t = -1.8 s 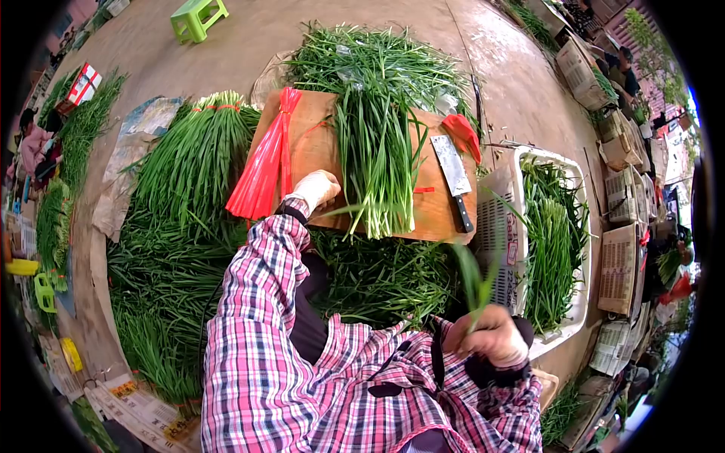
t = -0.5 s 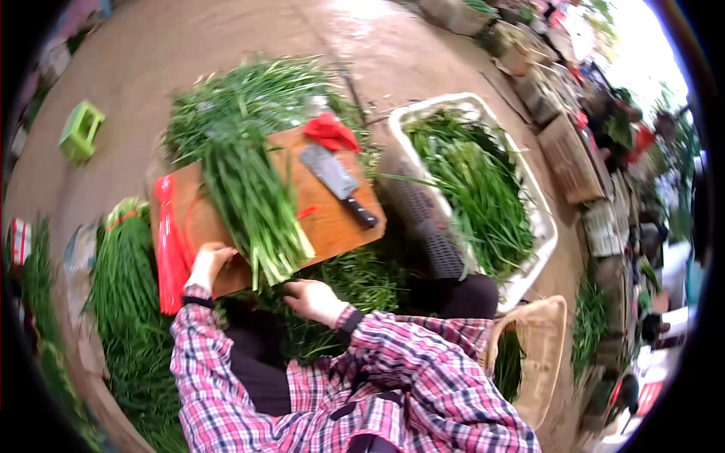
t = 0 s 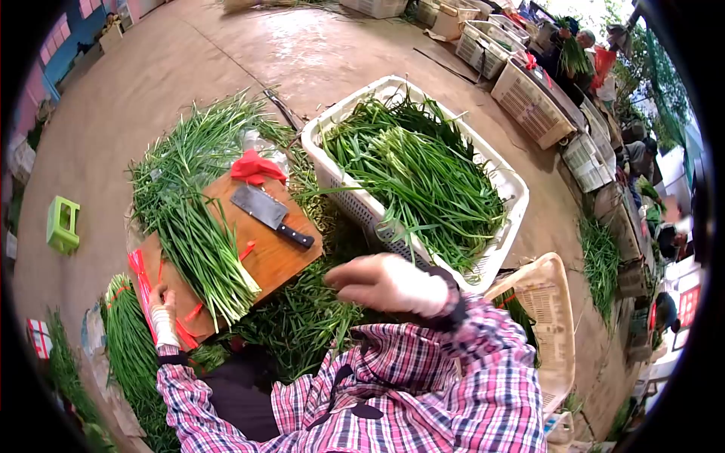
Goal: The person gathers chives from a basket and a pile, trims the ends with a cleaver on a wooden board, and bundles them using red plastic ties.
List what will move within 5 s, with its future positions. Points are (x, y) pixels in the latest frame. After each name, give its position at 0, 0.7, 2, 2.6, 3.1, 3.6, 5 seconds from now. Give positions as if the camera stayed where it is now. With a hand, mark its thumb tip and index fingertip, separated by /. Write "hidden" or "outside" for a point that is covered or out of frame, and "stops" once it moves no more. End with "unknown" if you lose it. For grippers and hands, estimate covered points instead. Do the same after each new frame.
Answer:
small bunch of chives: hidden (462, 210) (440, 215) (431, 201) (438, 223) (385, 254) (193, 397)
left hand: (170, 293)/(164, 286) (291, 263)/(290, 251) (373, 269)/(370, 255) (398, 286)/(399, 274) (483, 229)/(488, 231) (380, 223)/(400, 231) (190, 409)/(212, 401)
right hand: (345, 297)/(332, 277) (505, 223)/(505, 218) (468, 243)/(468, 233) (473, 234)/(474, 224) (482, 266)/(471, 265) (471, 273)/(464, 278) (304, 372)/(302, 366)

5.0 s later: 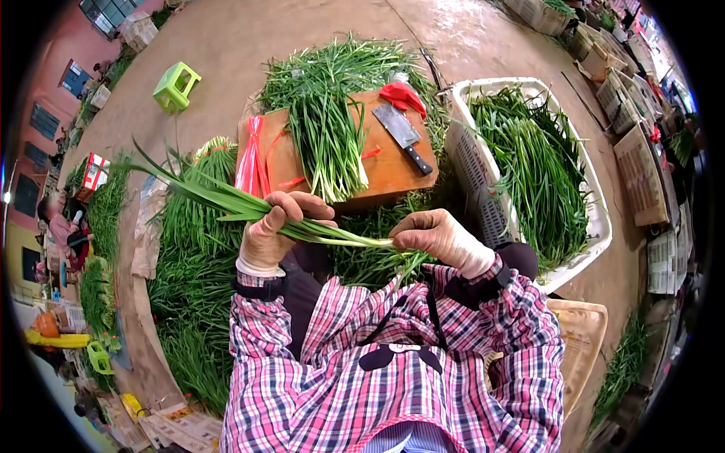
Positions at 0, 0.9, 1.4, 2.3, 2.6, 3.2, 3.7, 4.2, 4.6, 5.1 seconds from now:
black-handled cleaver: (401, 134) (401, 134) (401, 134) (401, 134) (401, 134) (401, 134) (396, 127) (418, 172) (408, 165) (400, 151)
small bunch of chives: (272, 215) (289, 203) (299, 207) (320, 222) (325, 222) (357, 221) (341, 129) (336, 146) stops
left hand: (274, 209)/(299, 217) (270, 182)/(287, 182) (271, 194)/(286, 190) (276, 214)/(293, 208) (300, 220)/(331, 222) (366, 231)/(370, 228) (365, 131)/(363, 126) (364, 146)/(360, 147) stops
right hand: (397, 243)/(394, 242) (443, 195)/(430, 201) (367, 219)/(360, 225) (375, 205)/(359, 202) (387, 201)/(370, 198) (378, 197)/(365, 200) (411, 154)/(417, 140) (425, 202)/(433, 188) (410, 175)/(414, 166) (407, 170)/(408, 165)

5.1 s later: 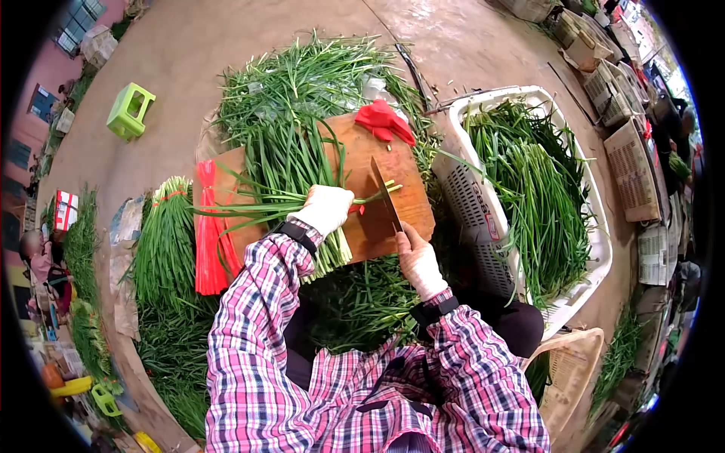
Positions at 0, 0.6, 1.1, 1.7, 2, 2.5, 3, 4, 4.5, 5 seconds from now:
black-handled cleaver: (386, 198) (383, 202) (389, 208) (396, 180) stops
small bunch of chives: (304, 210) (282, 186) hidden hidden hidden hidden hidden hidden hidden hidden
large bunch of chives: (538, 193) (538, 193) (538, 193) (538, 193) (538, 193) (538, 193) (533, 192) (529, 201) (535, 216) (554, 247)
left hand: (343, 206)/(341, 205) (301, 225)/(300, 229) (299, 250)/(315, 239) (359, 341)/(372, 324) (379, 340)/(396, 322) (526, 233)/(525, 226) (536, 194)/(512, 189) (524, 172)/(500, 176) (534, 188)/(527, 184) (560, 236)/(546, 212)
right hand: (399, 234)/(399, 225) (395, 240)/(396, 226) (401, 242)/(395, 241) (409, 220)/(418, 203) (408, 226)/(413, 206) (566, 202)/(583, 180) (547, 186)/(561, 164) (537, 196)/(544, 174) (534, 248)/(547, 212) (559, 263)/(571, 210)

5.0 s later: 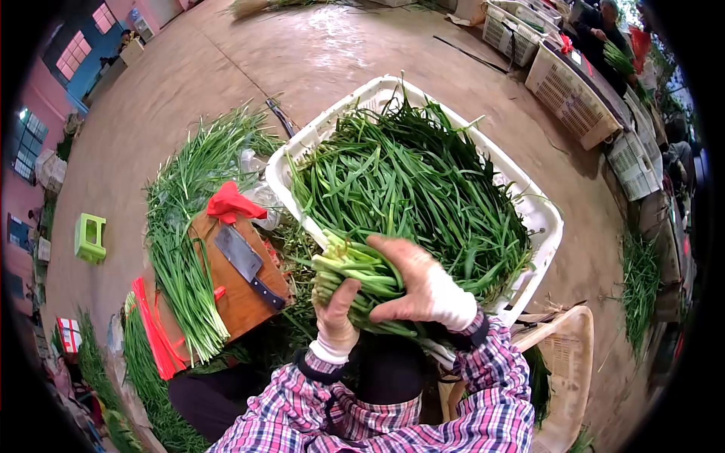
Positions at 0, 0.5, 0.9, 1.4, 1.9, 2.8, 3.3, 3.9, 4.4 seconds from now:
large bunch of chives: (374, 289) (368, 304) (357, 296) (293, 303) (204, 331) (270, 376) (108, 319) (158, 276) (148, 343)
left hand: (355, 281)/(346, 251) (346, 307)/(321, 268) (295, 268)/(318, 256) (158, 285)/(179, 271) (109, 331)/(122, 307) (166, 406)/(158, 383) (137, 361)/(126, 325) (171, 309)/(171, 291) (171, 378)/(169, 356)
right hand: (376, 312)/(375, 237) (346, 334)/(352, 292) (376, 314)/(373, 262) (499, 300)/(500, 287) outside/(224, 414) (271, 368)/(253, 358) (127, 362)/(120, 327) (160, 323)/(157, 290) (169, 391)/(152, 365)

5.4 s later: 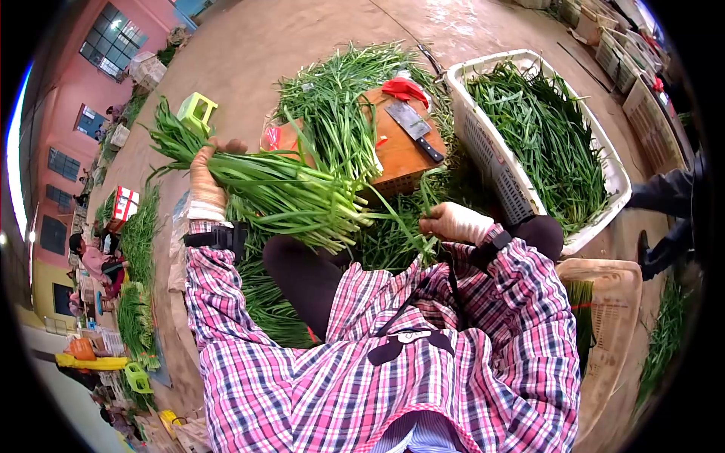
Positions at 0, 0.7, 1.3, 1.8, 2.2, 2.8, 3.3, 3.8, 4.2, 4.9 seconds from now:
large bunch of chives: (266, 185) (263, 185) (269, 185) (263, 181) (263, 197) (267, 196) (270, 197) (270, 204) (282, 176) (250, 187)
left hand: (210, 140)/(218, 143) (221, 145)/(232, 151) (195, 154)/(212, 160) (206, 141)/(218, 159) (188, 162)/(199, 179) (191, 161)/(207, 178) (187, 169)/(202, 187) (180, 166)/(194, 184) (178, 165)/(199, 158) (175, 187)/(191, 185)
right hand: (421, 227)/(428, 231) (343, 202)/(352, 187) (444, 245)/(448, 236) (361, 208)/(366, 196) (414, 210)/(412, 221) (372, 225)/(374, 186) (405, 189)/(398, 194) (392, 215)/(378, 147) (390, 211)/(348, 213) (387, 222)/(381, 196)

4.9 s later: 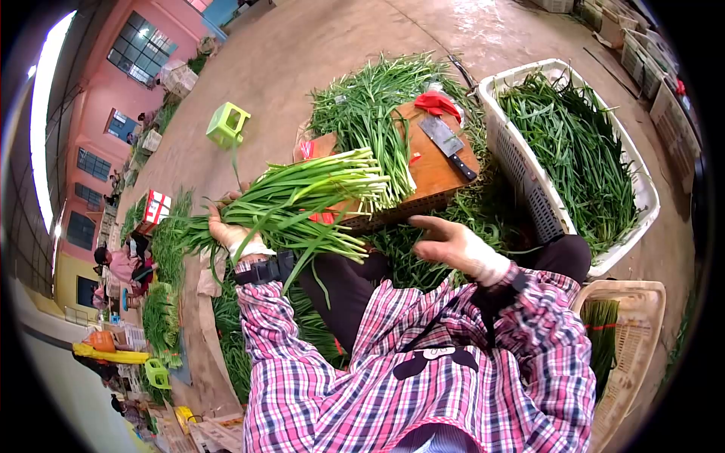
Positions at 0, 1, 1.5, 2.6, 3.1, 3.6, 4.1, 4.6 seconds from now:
large bunch of chives: (283, 206) (288, 195) (289, 194) (307, 192) (318, 193) (324, 192) (288, 195) (293, 195)
left hand: (207, 204)/(223, 203) (212, 168)/(227, 169) (225, 156)/(239, 160) (229, 165)/(242, 185) (241, 169)/(253, 190) (238, 152)/(259, 153) (209, 162)/(225, 160) (216, 162)/(226, 176)
right hand: (419, 248)/(414, 220) (481, 265)/(484, 252) (379, 229)/(386, 215) (407, 208)/(401, 202) (409, 211)/(407, 212) (417, 214)/(400, 220) (464, 275)/(465, 266) (397, 220)/(385, 219)

